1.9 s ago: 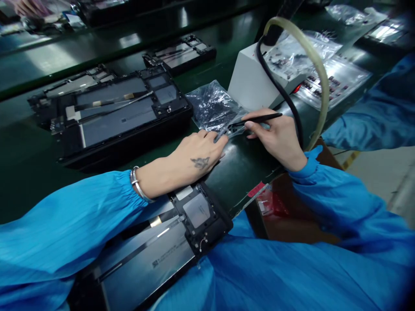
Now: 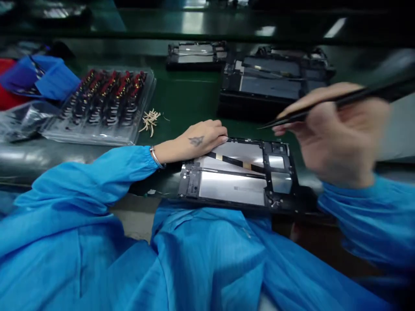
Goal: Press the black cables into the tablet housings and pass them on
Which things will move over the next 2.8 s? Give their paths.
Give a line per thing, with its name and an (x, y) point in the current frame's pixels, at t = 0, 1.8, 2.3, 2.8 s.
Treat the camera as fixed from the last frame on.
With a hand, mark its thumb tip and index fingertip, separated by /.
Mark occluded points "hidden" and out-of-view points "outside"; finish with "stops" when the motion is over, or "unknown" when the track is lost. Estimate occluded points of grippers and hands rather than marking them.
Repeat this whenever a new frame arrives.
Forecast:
black tweezers: (337, 102) hidden hidden (236, 123)
left hand: (224, 139)/(222, 140) (186, 111)/(187, 114) (138, 86)/(142, 84) (146, 57)/(155, 61)

